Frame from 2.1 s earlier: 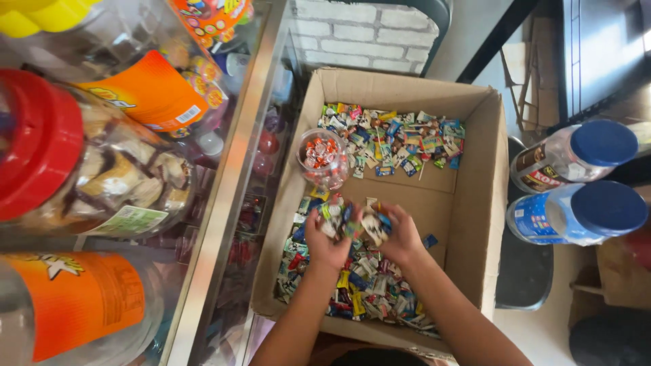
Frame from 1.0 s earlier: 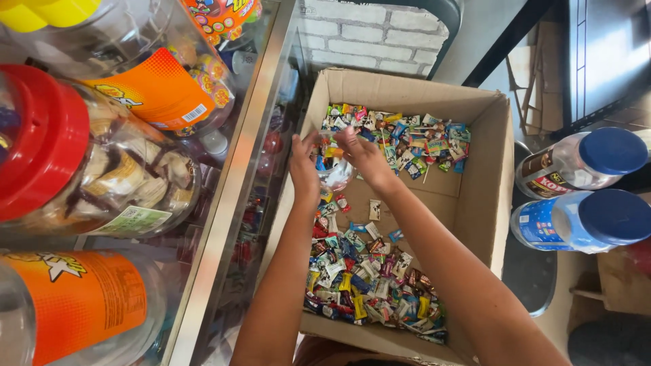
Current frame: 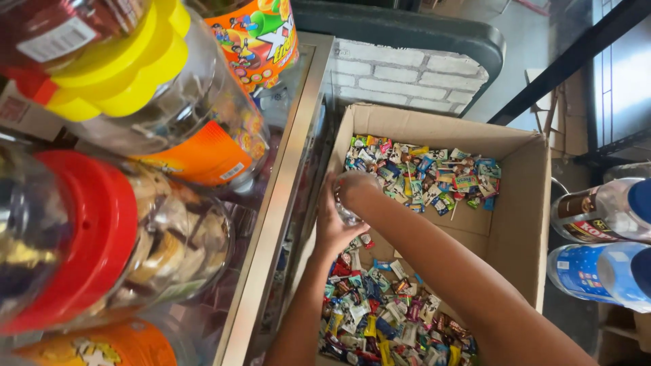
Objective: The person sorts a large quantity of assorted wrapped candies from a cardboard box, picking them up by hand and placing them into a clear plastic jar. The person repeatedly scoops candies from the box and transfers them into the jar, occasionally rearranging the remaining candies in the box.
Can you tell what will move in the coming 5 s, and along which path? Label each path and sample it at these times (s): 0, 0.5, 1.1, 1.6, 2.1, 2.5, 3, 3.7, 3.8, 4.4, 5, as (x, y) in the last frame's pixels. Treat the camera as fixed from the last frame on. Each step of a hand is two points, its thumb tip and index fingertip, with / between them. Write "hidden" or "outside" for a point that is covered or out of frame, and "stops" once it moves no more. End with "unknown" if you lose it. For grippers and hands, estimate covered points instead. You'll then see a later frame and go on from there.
small clear plastic candy jar: (347, 203) (374, 202) (376, 207) (378, 207) (380, 207) (372, 202) (369, 205) (374, 211) (371, 210) (365, 209) (367, 214)
small bunch of wrapped candies: hidden hidden (384, 215) (444, 209) hidden hidden hidden hidden hidden hidden hidden
left hand: (372, 228)/(331, 176) (396, 238)/(376, 190) (391, 243)/(377, 195) (391, 235)/(369, 190) (392, 236)/(370, 191) (395, 240)/(366, 194) (391, 246)/(363, 202) (388, 242)/(359, 201) (388, 242)/(360, 202) (382, 248)/(346, 211) (385, 255)/(352, 218)
right hand: (346, 198)/(347, 193) (372, 225)/(371, 217) (379, 237)/(378, 222) (451, 215)/(441, 206) (440, 221)/(442, 200) (374, 221)/(368, 211) (372, 226)/(365, 211) (427, 197)/(430, 182) (394, 224)/(389, 217) (354, 229)/(348, 217) (355, 232)/(345, 218)

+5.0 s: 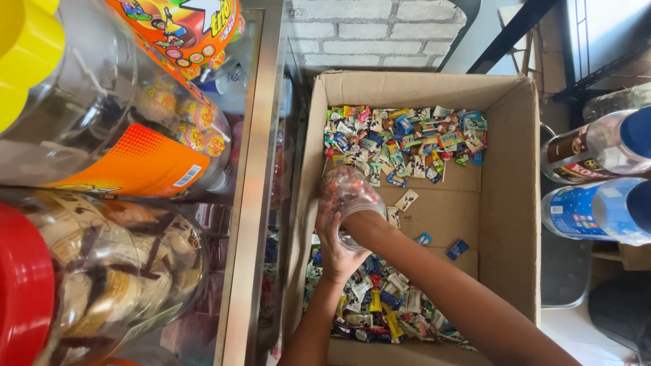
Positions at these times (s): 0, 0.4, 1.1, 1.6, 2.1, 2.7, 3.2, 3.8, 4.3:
left hand: (378, 241)/(336, 212) (379, 244)/(339, 216) (378, 243)/(331, 212) (372, 237)/(326, 211) (360, 230)/(330, 211) (369, 230)/(321, 204) (376, 237)/(331, 208) (375, 238)/(332, 210) (383, 240)/(339, 204)
right hand: (344, 220)/(331, 206) (343, 231)/(331, 213) (329, 209)/(323, 199) (328, 209)/(327, 196) (329, 231)/(336, 226) (364, 212)/(357, 205) (377, 203)/(382, 200) (355, 237)/(350, 225) (360, 239)/(345, 226)

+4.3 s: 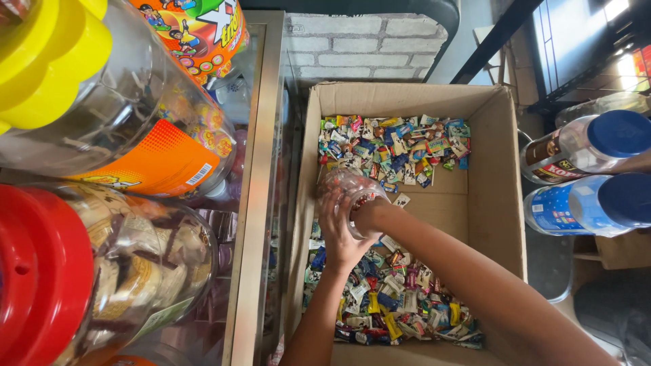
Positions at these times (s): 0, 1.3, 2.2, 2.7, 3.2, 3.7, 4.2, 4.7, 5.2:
small clear plastic candy jar: (352, 199) (348, 194) (338, 182) stops
handful of wrapped candies and lollipops: hidden hidden hidden hidden hidden (413, 300) (425, 311) (428, 314) (430, 308)
left hand: (386, 234)/(344, 198) (380, 227)/(334, 194) (363, 233)/(347, 211) (373, 250)/(363, 228) (385, 293)/(377, 267) (404, 300)/(400, 281) (403, 292)/(402, 282) (407, 299)/(417, 282) (395, 293)/(410, 269)
right hand: (363, 235)/(348, 224) (352, 234)/(345, 227) (407, 265)/(405, 245) (424, 299)/(420, 281) (436, 334)/(420, 287) (429, 325)/(416, 299) (449, 306)/(433, 296) (457, 295)/(441, 287) (470, 275)/(443, 276)

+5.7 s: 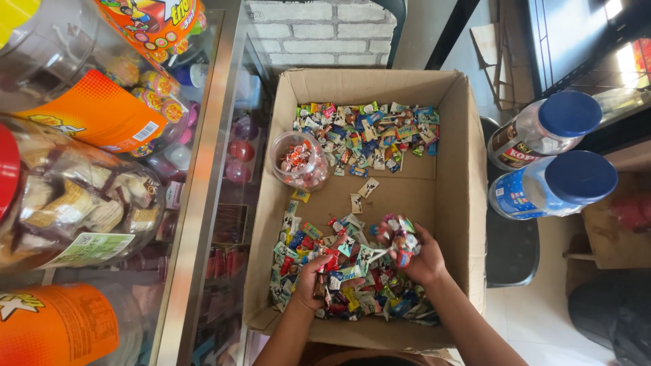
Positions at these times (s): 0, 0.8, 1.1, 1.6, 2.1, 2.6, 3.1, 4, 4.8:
handful of wrapped candies and lollipops: (397, 240) (398, 181) (377, 130) hidden hidden hidden hidden hidden hidden
handful of assorted wrapped candies: (334, 274) (334, 273) (335, 271) (340, 265) (356, 270) (371, 272) (371, 265) hidden hidden
left hand: (329, 256)/(345, 236) (324, 256)/(340, 234) (326, 260)/(340, 238) (337, 255)/(356, 237) (345, 250)/(357, 235) (370, 253)/(370, 248) (384, 270)/(360, 251) (316, 274)/(310, 252) (368, 275)/(368, 266)
right hand: (416, 224)/(393, 216) (434, 165)/(397, 156) (436, 130)/(391, 138) (371, 222)/(351, 227) (380, 236)/(365, 234) (375, 244)/(359, 246) (376, 250)/(360, 250) (339, 233)/(333, 224) (400, 285)/(413, 278)

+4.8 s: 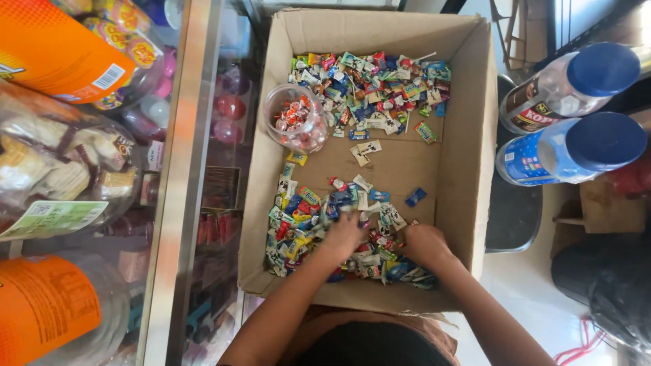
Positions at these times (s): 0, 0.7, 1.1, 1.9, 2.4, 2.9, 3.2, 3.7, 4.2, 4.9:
handful of assorted wrapped candies: hidden hidden hidden (354, 249) (351, 247) (351, 243) (352, 233) (362, 199) (376, 111) (383, 75)
left hand: (358, 238)/(359, 230) (337, 248)/(350, 222) (306, 240)/(308, 221) (350, 263)/(347, 246) (331, 253)/(350, 227) (317, 227)/(345, 211) (308, 215)/(337, 199) (319, 184)/(343, 166) (328, 86)/(346, 76) (299, 20)/(320, 11)
right hand: (391, 249)/(404, 242) (362, 171)/(349, 173) (288, 112)/(290, 97) (357, 251)/(355, 240) (379, 245)/(372, 228) (384, 230)/(370, 223) (389, 220)/(374, 217) (393, 188)/(377, 185) (406, 109)/(392, 103) (467, 52)/(446, 47)

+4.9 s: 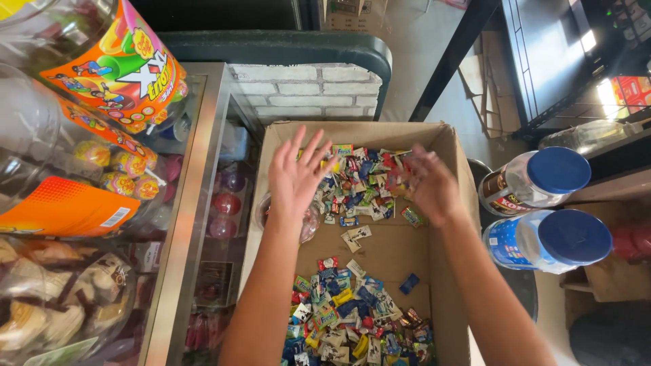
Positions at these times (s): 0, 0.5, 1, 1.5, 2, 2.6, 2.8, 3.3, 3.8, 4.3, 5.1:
handful of assorted wrapped candies: hidden hidden (352, 334) (356, 345) (361, 341) (362, 340) (360, 334) (357, 288) (344, 160) hidden hidden
left hand: (284, 143)/(303, 128) (319, 309)/(299, 285) (347, 318)/(347, 313) (339, 337)/(348, 322) (366, 352)/(365, 320) (337, 333)/(353, 310) (329, 330)/(348, 307) (328, 287)/(345, 266) (306, 133)/(307, 127) (333, 278)/(324, 245) (342, 334)/(336, 299)
right hand: (440, 153)/(422, 143) (346, 320)/(355, 294) (353, 319)/(349, 317) (379, 337)/(364, 321) (372, 336)/(368, 319) (391, 316)/(375, 321) (395, 314)/(376, 319) (389, 269)/(369, 274) (408, 130)/(385, 132) (367, 259)/(374, 234) (345, 308)/(349, 287)

